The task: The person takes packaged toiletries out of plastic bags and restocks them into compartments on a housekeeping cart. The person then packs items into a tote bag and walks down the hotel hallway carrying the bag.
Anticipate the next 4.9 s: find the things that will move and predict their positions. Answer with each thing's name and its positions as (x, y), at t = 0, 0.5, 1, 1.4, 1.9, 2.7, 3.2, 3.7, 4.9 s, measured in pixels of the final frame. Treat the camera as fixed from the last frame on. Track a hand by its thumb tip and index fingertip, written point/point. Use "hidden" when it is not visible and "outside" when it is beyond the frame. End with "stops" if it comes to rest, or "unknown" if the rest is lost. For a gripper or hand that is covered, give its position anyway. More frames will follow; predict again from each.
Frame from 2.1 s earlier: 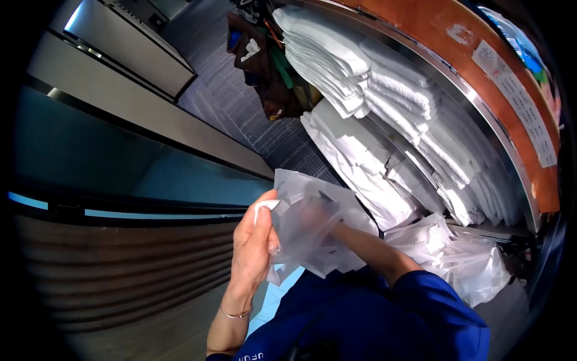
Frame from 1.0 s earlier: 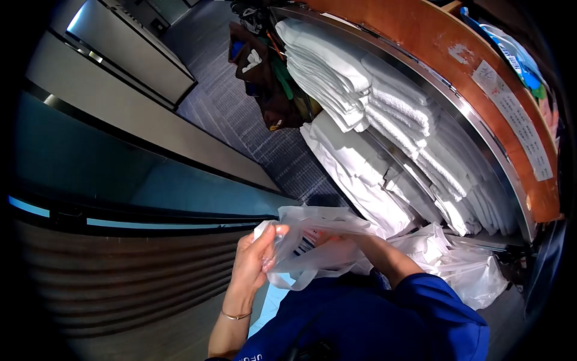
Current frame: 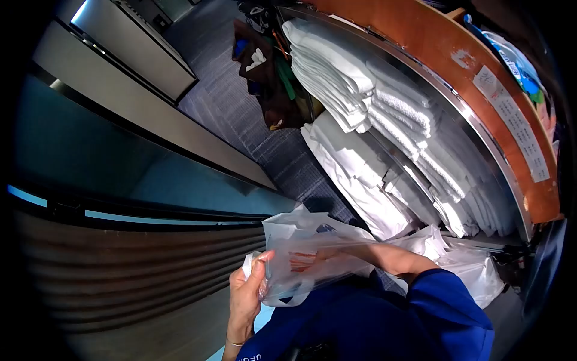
clear plastic bag: (311, 260) (307, 263) (313, 261) (318, 264) (313, 266) (274, 276) (235, 263) hidden hidden
white tote bag: (305, 233) (283, 237) (282, 232) (280, 241) (277, 248) (256, 302) (222, 290) (297, 36) outside
bundle of orange toothbrush packets: (307, 261) (311, 260) (310, 260) (314, 261) (319, 261) (413, 290) hidden hidden hidden
few blue and orange toothbrush packets: hidden hidden hidden hidden hidden (362, 270) outside hidden hidden
left hand: (259, 263)/(271, 256) (253, 258)/(268, 253) (264, 249)/(279, 244) (267, 255)/(281, 249) (241, 248)/(257, 244) (228, 239)/(248, 239) (206, 208)/(218, 142) unknown
right hand: (292, 253)/(283, 237) (297, 264)/(283, 246) (319, 277)/(297, 259) (307, 287)/(286, 266) (307, 282)/(291, 253) (380, 312)/(362, 273) (233, 282)/(188, 58) unknown

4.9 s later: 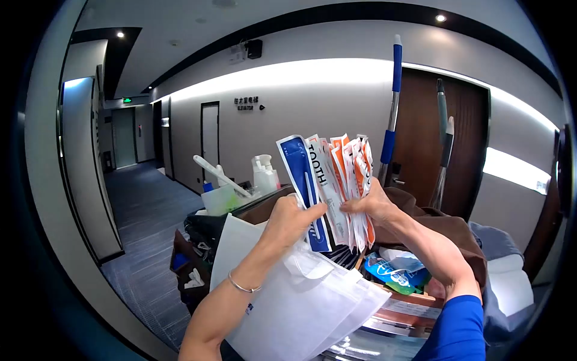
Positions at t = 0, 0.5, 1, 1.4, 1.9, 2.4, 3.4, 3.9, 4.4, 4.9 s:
white tote bag: (293, 302) (285, 304) (285, 295) (277, 285) (257, 290) (251, 274) (260, 263) (258, 273) (251, 270) (252, 271)
bundle of orange toothbrush packets: (347, 191) (366, 195) (369, 187) (374, 167) (307, 151) (253, 175) (266, 221) stops
few blue and orange toothbrush packets: (304, 191) (329, 225) (344, 242) (341, 244) (341, 244) (341, 244) (341, 244) (341, 244) (350, 217) (300, 213)
brown cloth cart cover: (419, 221) (419, 221) (419, 221) (419, 221) (380, 207) (352, 199) (358, 195) (370, 197) (364, 204) (360, 199)
left hand: (325, 207)/(327, 205) (337, 238)/(340, 230) (338, 241)/(344, 236) (277, 220)/(279, 197) (274, 231)/(258, 223) (247, 191)/(249, 184) (255, 190)/(252, 196) (254, 192)/(252, 202) (251, 189)/(250, 197) (247, 189)/(247, 195)
right hand: (345, 210)/(339, 180) (360, 210)/(360, 187) (366, 200)/(366, 179) (371, 178)/(372, 157) (302, 164)/(306, 142) (251, 193)/(252, 166) (285, 213)/(257, 202) (302, 209)/(312, 216) (347, 213)/(344, 207) (308, 219)/(300, 213)

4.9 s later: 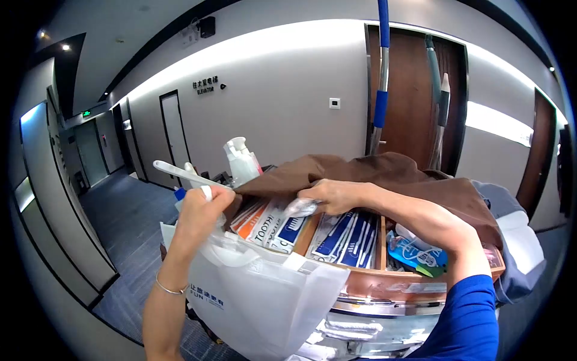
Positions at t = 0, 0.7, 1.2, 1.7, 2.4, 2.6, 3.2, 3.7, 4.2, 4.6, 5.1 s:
clear plastic bag: hidden hidden hidden (274, 348) outside outside hidden hidden outside outside outside
white tote bag: (266, 298) (261, 300) (256, 308) outside outside outside hidden outside outside outside outside
few blue and orange toothbrush packets: (302, 208) (298, 163) hidden hidden hidden hidden hidden hidden hidden hidden hidden
brown cloth cart cover: (370, 176) (355, 167) (342, 194) stops
left hand: (230, 194)/(232, 201) (226, 197)/(227, 200) (215, 206)/(216, 207) (236, 311)/(238, 308) outside outside unknown
right hand: (314, 213)/(302, 206) (292, 176)/(284, 167) (267, 208)/(248, 200) (275, 334)/(271, 313) outside outside unknown

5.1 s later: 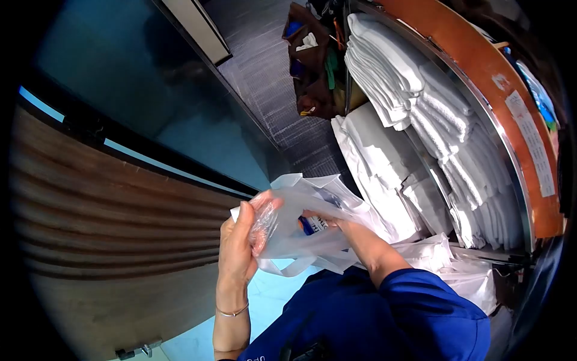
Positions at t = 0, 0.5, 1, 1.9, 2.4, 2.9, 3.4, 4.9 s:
clear plastic bag: (298, 227) (306, 236) (311, 243) (299, 241) (292, 232) (312, 274) (306, 259) (351, 127)
white tote bag: (332, 203) (353, 214) (354, 222) (338, 223) (322, 258) (286, 251) (263, 266) hidden
bundle of blue toothbrush packets: (313, 224) (326, 234) (331, 236) (318, 244) (340, 220) (380, 183) (380, 221) outside
left hand: (243, 201)/(271, 196) (258, 213)/(280, 209) (265, 223)/(289, 221) (259, 217)/(278, 218) (231, 218)/(250, 218) (277, 245)/(274, 216) (344, 300)/(304, 244) (328, 129)/(320, 122)
right hand: (285, 205)/(283, 197) (292, 219)/(290, 207) (321, 221)/(323, 207) (305, 239)/(306, 221) (338, 239)/(334, 218) (392, 188)/(385, 172) (391, 222)/(360, 211) outside

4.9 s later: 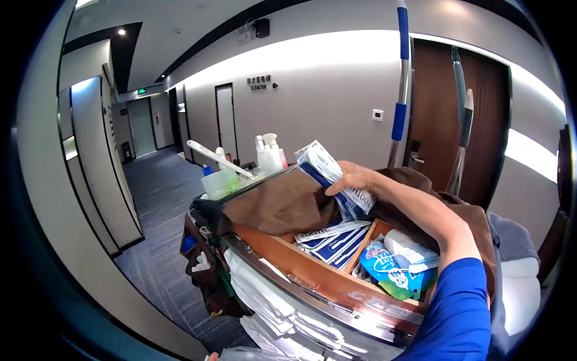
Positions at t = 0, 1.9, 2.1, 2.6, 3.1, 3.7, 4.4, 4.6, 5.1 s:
clear plastic bag: (242, 355) hidden (248, 356) (248, 357) outside outside outside outside outside
bundle of blue toothbrush packets: (335, 180) (333, 224) (331, 221) (331, 220) (337, 228) (331, 244) stops

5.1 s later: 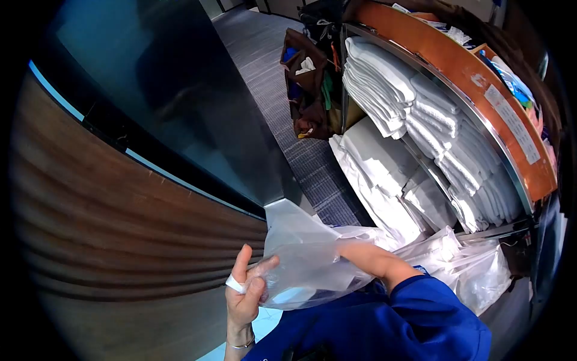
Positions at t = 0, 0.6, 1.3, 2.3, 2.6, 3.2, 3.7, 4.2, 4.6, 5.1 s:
clear plastic bag: (311, 269) (338, 258) (405, 182) (415, 72) (400, 67) (404, 76) (411, 119) (422, 144) (376, 238) (420, 318)
white tote bag: (293, 230) (320, 271) (427, 207) hidden hidden (377, 92) (418, 157) (351, 211) (323, 267) (388, 264)
small blue packet with orange circle: (365, 242) (414, 236) hidden (537, 73) (543, 100) hidden hidden hidden hidden hidden
brown cloth cart cover: (478, 6) (478, 6) (478, 6) (511, 46) (507, 57) (492, 44) stops
left hand: (260, 280)/(245, 243) (303, 245)/(296, 223) (362, 165)/(349, 130) (402, 56)/(396, 40) (389, 54)/(383, 37) (385, 58)/(377, 44) (369, 89)/(374, 68) (300, 159)/(316, 147) (354, 231)/(362, 214) (411, 299)/(424, 287)
right hand: (302, 242)/(294, 232) (411, 258)/(393, 245) unknown

